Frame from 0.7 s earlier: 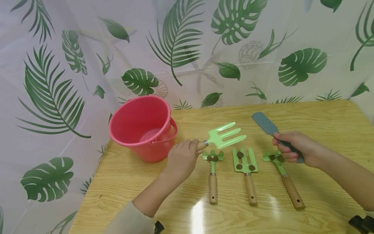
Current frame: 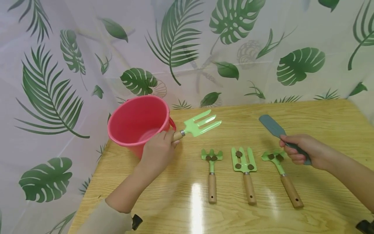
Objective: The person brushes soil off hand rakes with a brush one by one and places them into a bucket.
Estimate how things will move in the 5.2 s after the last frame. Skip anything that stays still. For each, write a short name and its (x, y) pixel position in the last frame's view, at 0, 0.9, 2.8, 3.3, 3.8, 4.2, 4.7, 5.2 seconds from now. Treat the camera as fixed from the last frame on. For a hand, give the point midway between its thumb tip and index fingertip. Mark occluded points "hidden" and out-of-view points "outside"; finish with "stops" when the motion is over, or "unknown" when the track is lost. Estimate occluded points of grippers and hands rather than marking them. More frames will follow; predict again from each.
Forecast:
green hand fork with wooden handle: (189, 129) (146, 115) (146, 137) (149, 135) stops
left hand: (182, 135) (145, 126) (150, 139) (148, 137) (149, 125) (153, 117) (157, 116) (169, 124)

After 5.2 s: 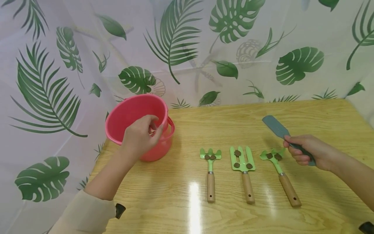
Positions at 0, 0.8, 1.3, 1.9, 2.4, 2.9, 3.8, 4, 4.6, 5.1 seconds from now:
small green hand rake with wooden handle: (210, 173) (210, 173) (210, 173) (210, 173) (210, 173) (210, 173) (207, 172) (206, 171) (203, 165) (201, 164)
left hand: (168, 124) (187, 148) (195, 153) (203, 160) (208, 164) (210, 169) (208, 175) (207, 174) (203, 170) (205, 169)

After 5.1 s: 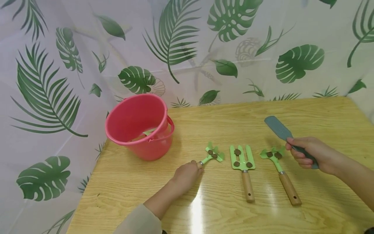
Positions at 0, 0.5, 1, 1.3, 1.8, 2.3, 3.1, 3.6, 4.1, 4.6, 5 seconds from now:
small green hand rake with wooden handle: (201, 163) (200, 162) (202, 156) (204, 153) (209, 150) (212, 147) (215, 145) (213, 144) (209, 143) (199, 137) (198, 137)
blue-gray brush: (290, 140) (290, 139) (288, 137) (282, 136) (267, 132) (247, 132) (235, 137) (236, 141) (237, 146) (248, 151) (250, 150)
left hand: (205, 168) (203, 166) (206, 162) (207, 159) (211, 156) (213, 154) (215, 152) (213, 151) (210, 150) (202, 143) (201, 144)
right hand: (284, 143) (285, 142) (284, 141) (279, 139) (265, 136) (247, 137) (236, 141) (237, 146) (238, 150) (247, 154) (250, 154)

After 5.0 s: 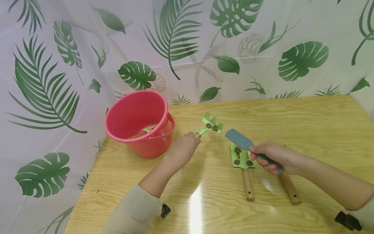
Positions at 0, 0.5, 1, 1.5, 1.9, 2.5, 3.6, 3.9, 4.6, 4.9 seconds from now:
small green hand rake with wooden handle: (199, 135) (197, 136) (200, 141) (206, 142) (209, 143) (210, 144) (197, 139) (197, 139) (197, 140) (199, 142)
blue-gray brush: (252, 148) (254, 144) (250, 133) (237, 132) (232, 136) (231, 141) (241, 156) (244, 156) (249, 150) (246, 145)
left hand: (201, 141) (200, 143) (202, 148) (208, 149) (211, 149) (211, 150) (200, 145) (200, 144) (199, 146) (200, 148)
right hand: (252, 152) (253, 148) (250, 138) (238, 137) (233, 140) (233, 145) (242, 158) (245, 159) (248, 153) (246, 149)

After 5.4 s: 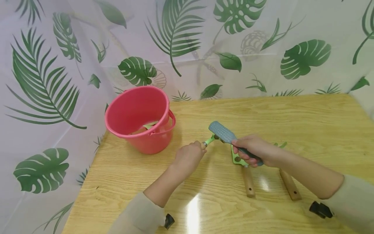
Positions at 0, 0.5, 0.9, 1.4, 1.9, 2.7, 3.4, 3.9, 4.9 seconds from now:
small green hand rake with wooden handle: (205, 144) (206, 143) (205, 142) (202, 138) (194, 134) (195, 135) (205, 139) (209, 141) (209, 141)
blue-gray brush: (234, 141) (230, 143) (231, 145) (233, 147) (238, 155) (243, 152) (239, 145) (235, 142) (235, 140)
left hand: (206, 150) (206, 148) (206, 147) (203, 145) (197, 140) (198, 141) (207, 146) (211, 147) (211, 149)
right hand: (236, 145) (232, 147) (232, 148) (234, 151) (240, 157) (244, 156) (240, 149) (236, 146) (239, 144)

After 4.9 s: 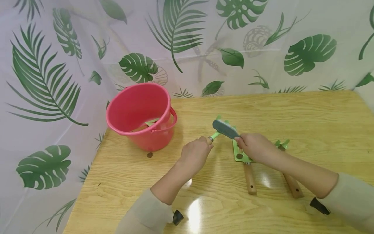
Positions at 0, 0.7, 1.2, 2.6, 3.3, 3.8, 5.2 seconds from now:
blue-gray brush: (237, 138) (265, 116) (263, 117) (239, 135) (238, 135) (239, 134) (261, 122)
left hand: (213, 146) (208, 144) (210, 142) (214, 143) (213, 145) (215, 144) (223, 145)
right hand: (240, 142) (262, 123) (260, 122) (240, 140) (242, 140) (243, 139) (260, 128)

